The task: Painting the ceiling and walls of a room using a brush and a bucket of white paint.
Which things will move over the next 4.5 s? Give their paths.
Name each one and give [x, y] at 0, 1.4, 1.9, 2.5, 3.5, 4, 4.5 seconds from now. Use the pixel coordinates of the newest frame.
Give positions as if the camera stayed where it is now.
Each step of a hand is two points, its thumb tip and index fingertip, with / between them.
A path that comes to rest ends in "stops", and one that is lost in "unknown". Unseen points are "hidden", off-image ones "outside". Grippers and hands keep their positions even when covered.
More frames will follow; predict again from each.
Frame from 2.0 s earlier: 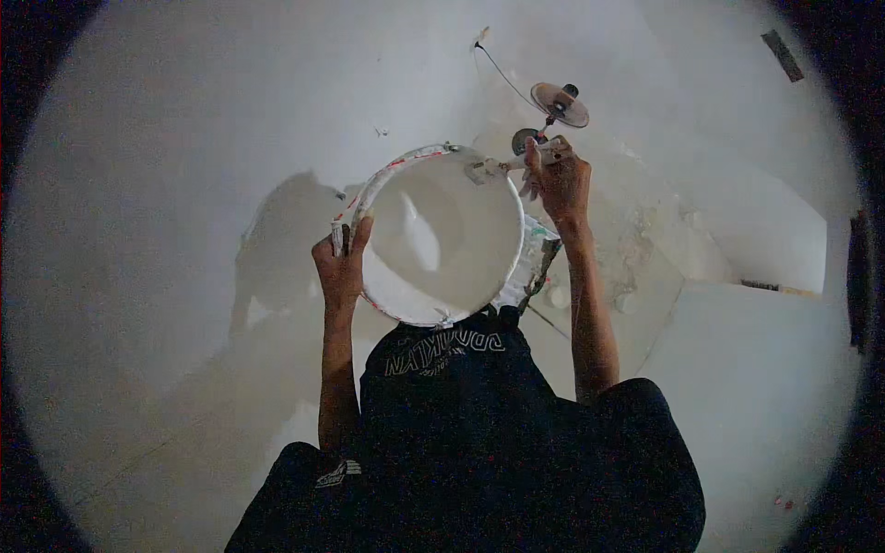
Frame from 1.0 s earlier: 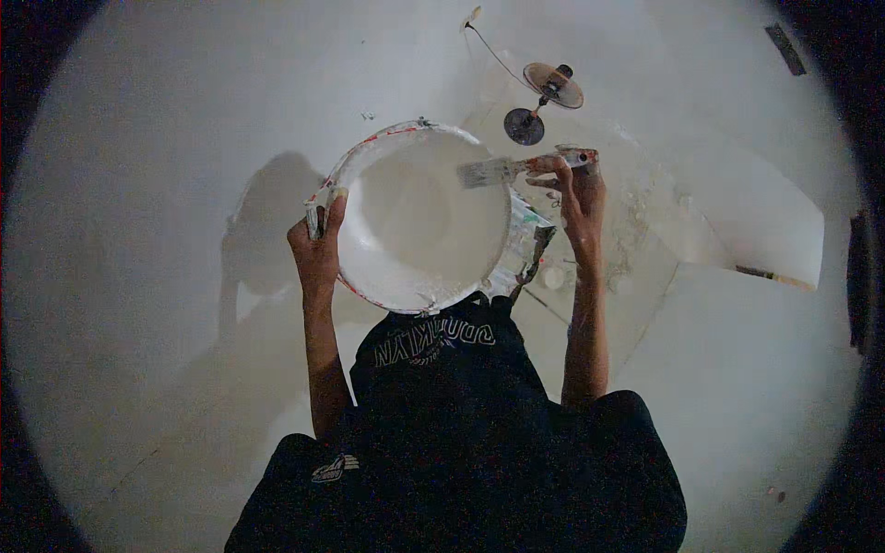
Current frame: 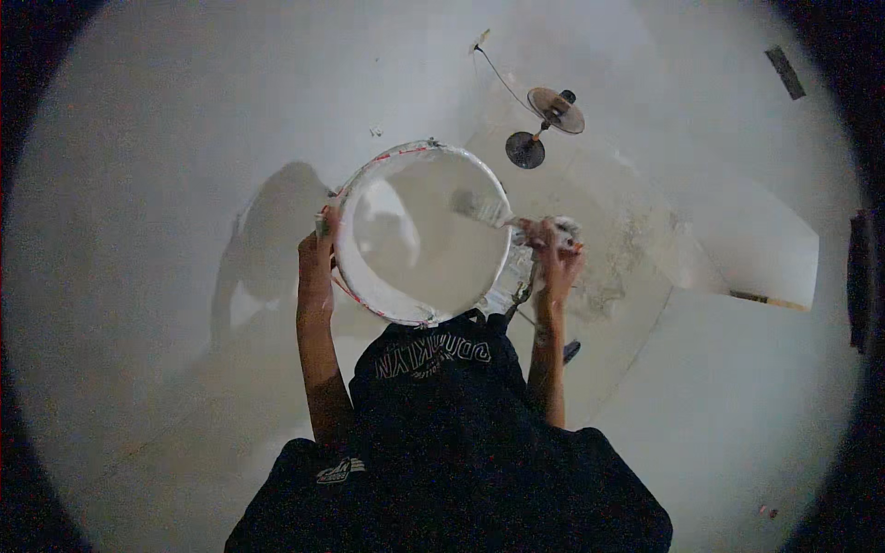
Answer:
white paint bucket: [422, 234] [425, 230] [442, 246] [437, 231] [504, 187] [579, 162] [623, 127]
paint brush: [514, 221] [472, 226] [472, 221] [487, 231] [514, 78] [611, 87] [622, 84]
left hand: [339, 210]/[348, 230] [360, 215]/[351, 213] [384, 224]/[371, 218] [393, 213]/[376, 200] [472, 199]/[459, 210] [567, 166]/[559, 176] [618, 129]/[613, 133]
right hand: [550, 227]/[551, 225] [470, 218]/[473, 223] [482, 220]/[479, 206] [495, 224]/[487, 228] [521, 87]/[509, 69] [608, 95]/[612, 89] [619, 82]/[626, 84]

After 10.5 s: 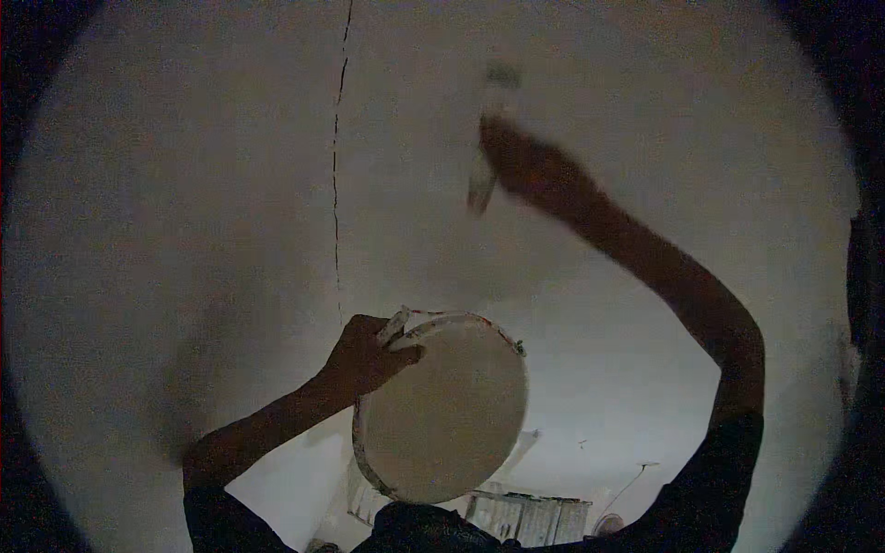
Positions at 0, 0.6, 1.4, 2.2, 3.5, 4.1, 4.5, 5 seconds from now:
paint brush: [491, 138] [404, 255] [355, 245] [428, 241] [489, 208] [461, 217] [409, 232] [401, 170]
right hand: [494, 165]/[485, 137] [431, 244]/[418, 222] [381, 229]/[365, 214] [442, 240]/[423, 215] [505, 236]/[489, 204] [481, 212]/[457, 186] [427, 220]/[411, 198] [415, 187]/[403, 161]

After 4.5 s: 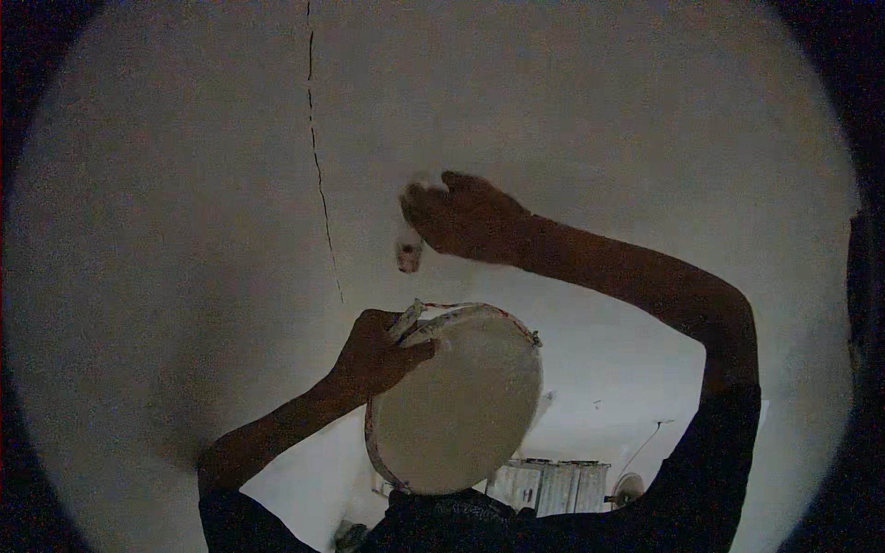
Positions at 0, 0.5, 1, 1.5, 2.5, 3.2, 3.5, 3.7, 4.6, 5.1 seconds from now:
white paint bucket: [454, 400] [456, 399] [456, 400] [477, 391] [623, 467] [618, 461] [616, 461] [621, 460] [609, 462] [610, 460]
paint brush: [412, 228] [398, 168] [431, 106] [651, 300] [642, 501] [625, 465] [611, 456] [609, 457] [661, 474] [674, 488]
left hand: [433, 345]/[421, 341] [439, 346]/[417, 337] [435, 347]/[424, 342] [457, 349]/[445, 337] [628, 428]/[619, 421] [612, 408]/[592, 415] [608, 408]/[590, 410] [612, 408]/[593, 413] [595, 408]/[574, 425] [604, 401]/[584, 415]
right hand: [429, 213]/[410, 193] [414, 184]/[398, 158] [447, 147]/[444, 116] [644, 309]/[643, 286] [643, 504]/[636, 505] [626, 468]/[626, 466] [612, 459]/[612, 458] [610, 460]/[610, 459] [672, 483]/[665, 481] [681, 502]/[682, 498]

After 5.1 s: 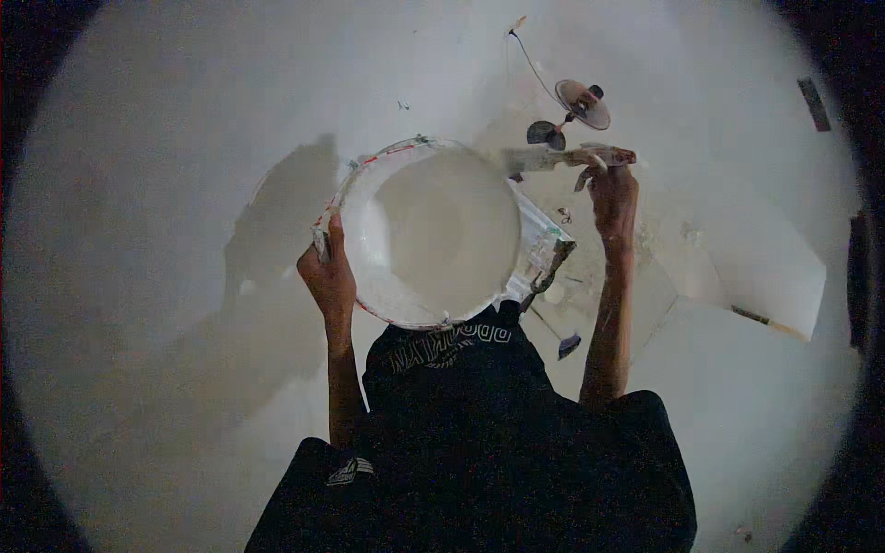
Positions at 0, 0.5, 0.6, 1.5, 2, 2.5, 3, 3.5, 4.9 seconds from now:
white paint bucket: [427, 232] [426, 234] [423, 236] [423, 234] [420, 240] [425, 239] [425, 238] [368, 304] [451, 315]
paint brush: [567, 158] [567, 202] [540, 203] [575, 207] [513, 230] [519, 229] [520, 226] [513, 208] [171, 470]
left hand: [335, 219]/[345, 242] [335, 217]/[340, 225] [334, 217]/[340, 229] [341, 231]/[342, 231] [305, 245]/[325, 233] [351, 231]/[344, 235] [351, 236]/[341, 228] [284, 302]/[277, 294] [376, 327]/[360, 319]
right hand: [594, 167]/[591, 160] [610, 199]/[603, 194] [585, 197]/[579, 197] [616, 227]/[614, 207] [557, 230]/[552, 225] [562, 228]/[555, 224] [540, 243]/[559, 216] [571, 214]/[551, 195] [189, 442]/[178, 469]

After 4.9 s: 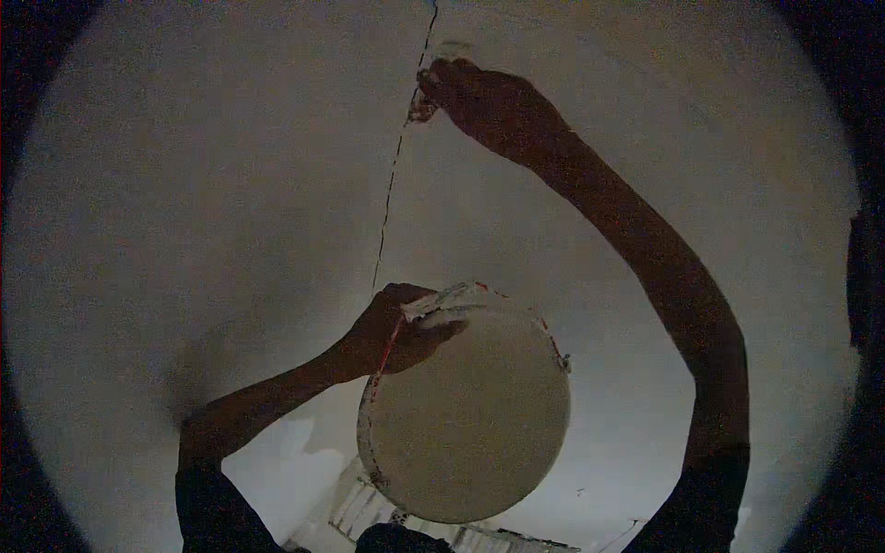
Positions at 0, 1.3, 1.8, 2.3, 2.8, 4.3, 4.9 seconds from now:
white paint bucket: [465, 408] [457, 405] [439, 409] [457, 415] [456, 417] [458, 419] [463, 422]
paint brush: [437, 83] [400, 251] [398, 142] [416, 63] [416, 96] [401, 148] [432, 188]
left hand: [458, 325]/[450, 317] [455, 330]/[439, 314] [446, 334]/[433, 323] [452, 337]/[441, 322] [459, 343]/[447, 326] [460, 346]/[450, 322] [445, 344]/[431, 323]
right hand: [443, 113]/[430, 88] [407, 250]/[395, 241] [413, 180]/[400, 172] [417, 98]/[410, 70] [425, 135]/[413, 123] [406, 160]/[394, 138] [399, 201]/[385, 198]

